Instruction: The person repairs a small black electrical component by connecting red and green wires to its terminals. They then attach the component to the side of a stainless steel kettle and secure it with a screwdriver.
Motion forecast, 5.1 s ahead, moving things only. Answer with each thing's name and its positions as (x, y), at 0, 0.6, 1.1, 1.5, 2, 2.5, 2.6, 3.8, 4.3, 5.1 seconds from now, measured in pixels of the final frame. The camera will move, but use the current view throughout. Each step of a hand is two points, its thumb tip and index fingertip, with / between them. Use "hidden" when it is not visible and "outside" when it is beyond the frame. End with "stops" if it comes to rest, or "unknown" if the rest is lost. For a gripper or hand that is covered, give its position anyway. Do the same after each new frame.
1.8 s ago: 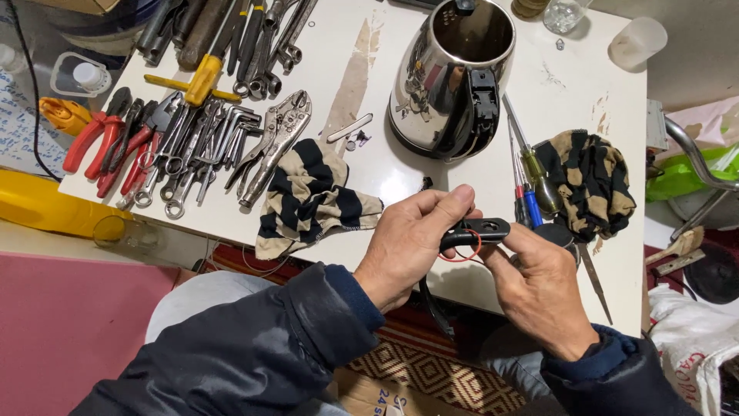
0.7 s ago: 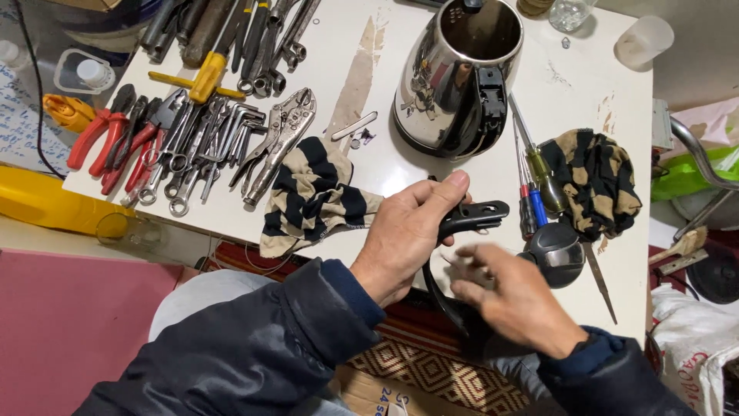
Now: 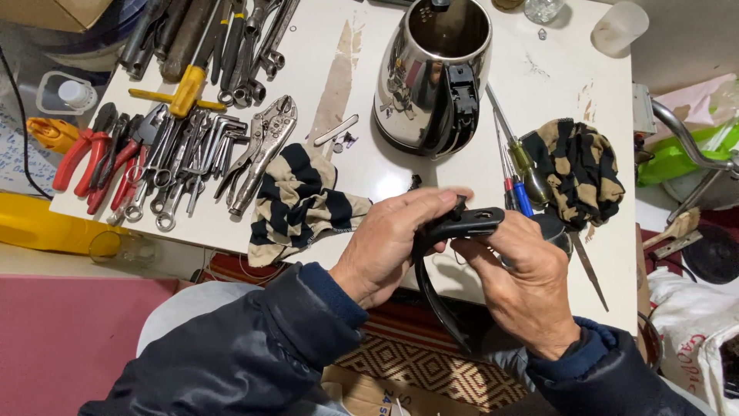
curved black plastic kettle handle cover: (445, 229) (451, 236) (449, 233) (447, 237) (431, 237) (443, 239) (443, 239) (458, 218) (454, 219) (460, 229)
small black switch with red and green wires: (458, 209) (475, 216) (489, 222) (481, 232) (461, 239) (470, 240) stops
left hand: (449, 198)/(471, 197) (467, 211)/(467, 212) (483, 246)/(481, 203) (479, 255)/(459, 201) (445, 255)/(445, 225) (452, 257)/(455, 227) (454, 257)/(456, 229) (459, 254)/(455, 218) (460, 256)/(452, 222) (456, 235)/(467, 220)
right hand: (460, 243)/(450, 226) (477, 242)/(477, 202) (499, 237)/(495, 201) (487, 245)/(480, 212) (467, 254)/(469, 228) (466, 253)/(474, 236) (467, 255)/(474, 236) (471, 244)/(480, 232) (477, 248)/(479, 239) (476, 246)/(483, 222)

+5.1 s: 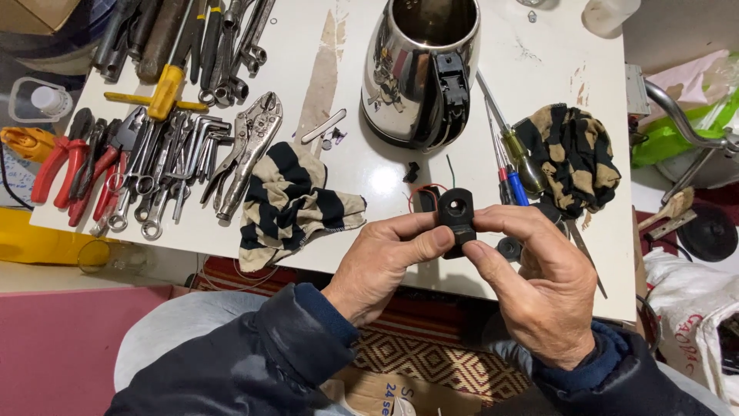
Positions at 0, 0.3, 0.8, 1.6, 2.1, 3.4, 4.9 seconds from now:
left hand: (450, 233)/(461, 216) (449, 230)/(461, 223) (452, 232)/(459, 224) (458, 231)/(467, 225) (457, 230)/(466, 226) (450, 210)/(464, 209) (437, 205)/(447, 197)
right hand: (471, 244)/(478, 219) (472, 241)/(474, 220) (472, 244)/(475, 223) (474, 239)/(476, 223) (481, 232)/(481, 219) (473, 243)/(475, 207) (475, 250)/(487, 218)

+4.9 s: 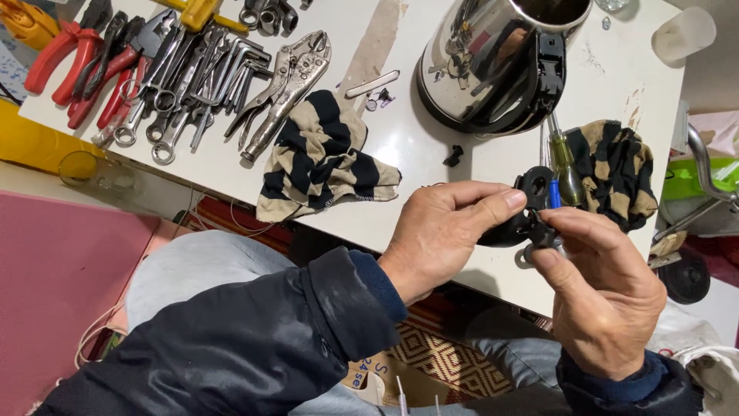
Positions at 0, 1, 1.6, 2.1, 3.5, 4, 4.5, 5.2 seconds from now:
curved black plastic kettle handle cover: (508, 224) (530, 205) (538, 205) (530, 200) (531, 209) (533, 211) (536, 215) (531, 234)
small black switch with red and green wires: (540, 233) (543, 224) (553, 218) (551, 219) (537, 211) (539, 213) (544, 212) (538, 209)
left hand: (518, 199)/(521, 192) (524, 228)/(527, 194) (531, 233)/(532, 198) (529, 229)/(525, 198) (524, 198)/(523, 194) (528, 198)/(514, 193) (531, 207)/(511, 204) (527, 196)/(519, 208)
right hand: (538, 254)/(561, 224) (541, 242)/(558, 209) (549, 236)/(565, 203) (544, 238)/(571, 206) (550, 229)/(558, 201) (559, 229)/(556, 199) (563, 225)/(555, 202) (564, 225)/(549, 198)

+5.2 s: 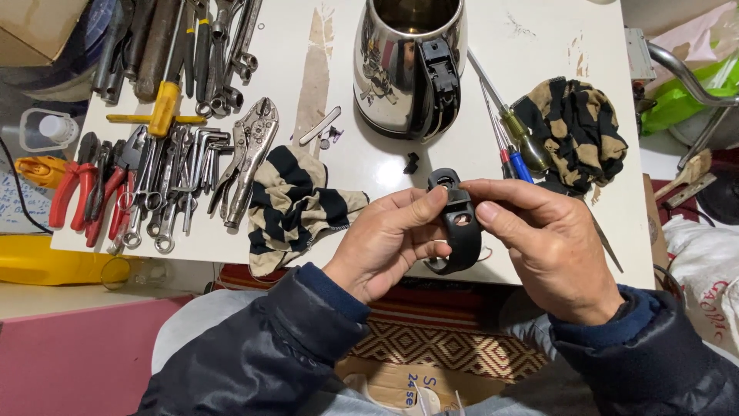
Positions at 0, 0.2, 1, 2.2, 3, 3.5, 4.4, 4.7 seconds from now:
curved black plastic kettle handle cover: (458, 225) (458, 222) (453, 193) (446, 194) (447, 196) stops
left hand: (441, 193)/(445, 204) (442, 195)/(446, 202) (456, 219)/(454, 181) (457, 227)/(449, 187) (458, 231)/(449, 188) (459, 237)/(450, 190) (458, 230)/(447, 191) (454, 230)/(448, 191)
right hand: (479, 209)/(464, 188) (478, 212)/(467, 183) (479, 224)/(483, 185) (472, 221)/(472, 212) stops

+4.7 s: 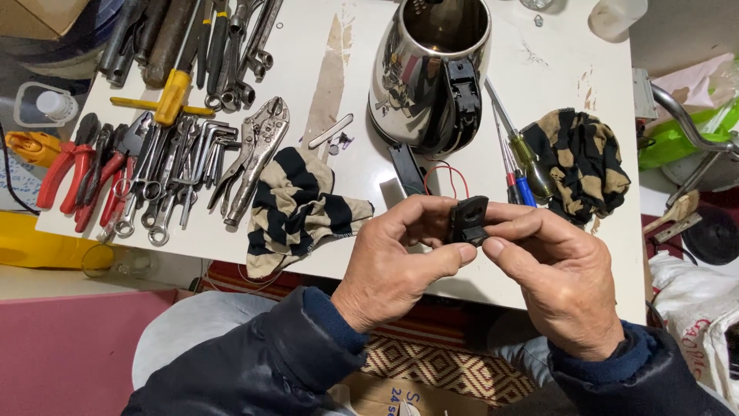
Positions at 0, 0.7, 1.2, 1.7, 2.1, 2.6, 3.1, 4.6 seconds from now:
curved black plastic kettle handle cover: (460, 218) (460, 214) (462, 212) (461, 216) (440, 203) (379, 207) (360, 201) (344, 160)
small black switch with red and green wires: (473, 235) (476, 233) (478, 231) (526, 214) (738, 159) outside hidden (440, 189)
left hand: (470, 251)/(466, 211) (470, 249)/(464, 208) (469, 242)/(466, 204) (463, 241)/(457, 195) (445, 226)/(440, 188) (426, 228)/(436, 191) (398, 235)/(409, 225) (449, 89)/(456, 115)
right hand: (490, 247)/(492, 238) (486, 247)/(486, 214) (482, 239)/(484, 215) (522, 226)/(532, 200) outside/(725, 164) outside (629, 132)/(665, 121) (469, 101)/(460, 99)

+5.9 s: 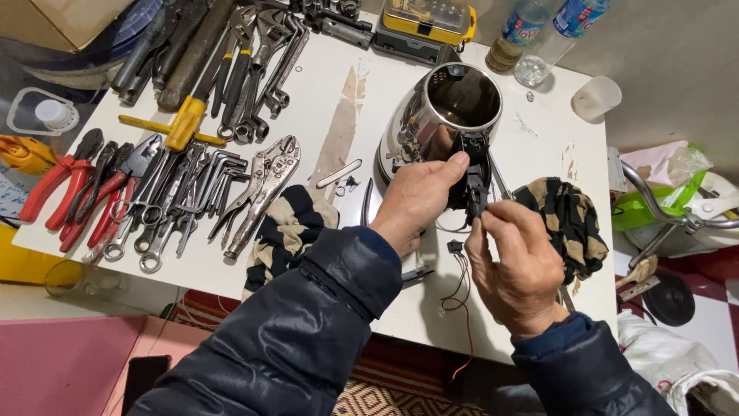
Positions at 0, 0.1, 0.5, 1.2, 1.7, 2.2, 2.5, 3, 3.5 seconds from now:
small black switch with red and green wires: (455, 247) (455, 247) (458, 252) (462, 257) (501, 180) (480, 161) (483, 160) (490, 173) (496, 176)
black connector with white wires: (475, 202) (477, 214) (432, 259) (458, 292) stops
left hand: (456, 157)/(456, 174) (465, 154)/(458, 169) (488, 149)/(466, 179) (481, 141)/(460, 189) (463, 148)/(455, 160) (476, 162)/(469, 153) (475, 165)/(473, 145) (486, 166)/(483, 144) (489, 158)/(483, 142)
right hand: (481, 219)/(480, 220) (482, 231)/(481, 235) (441, 258)/(439, 260) (466, 266)/(463, 251) (501, 191)/(506, 168) (492, 172)/(488, 146) (492, 171)/(496, 165) (494, 182)/(494, 168) (492, 187)/(501, 164)

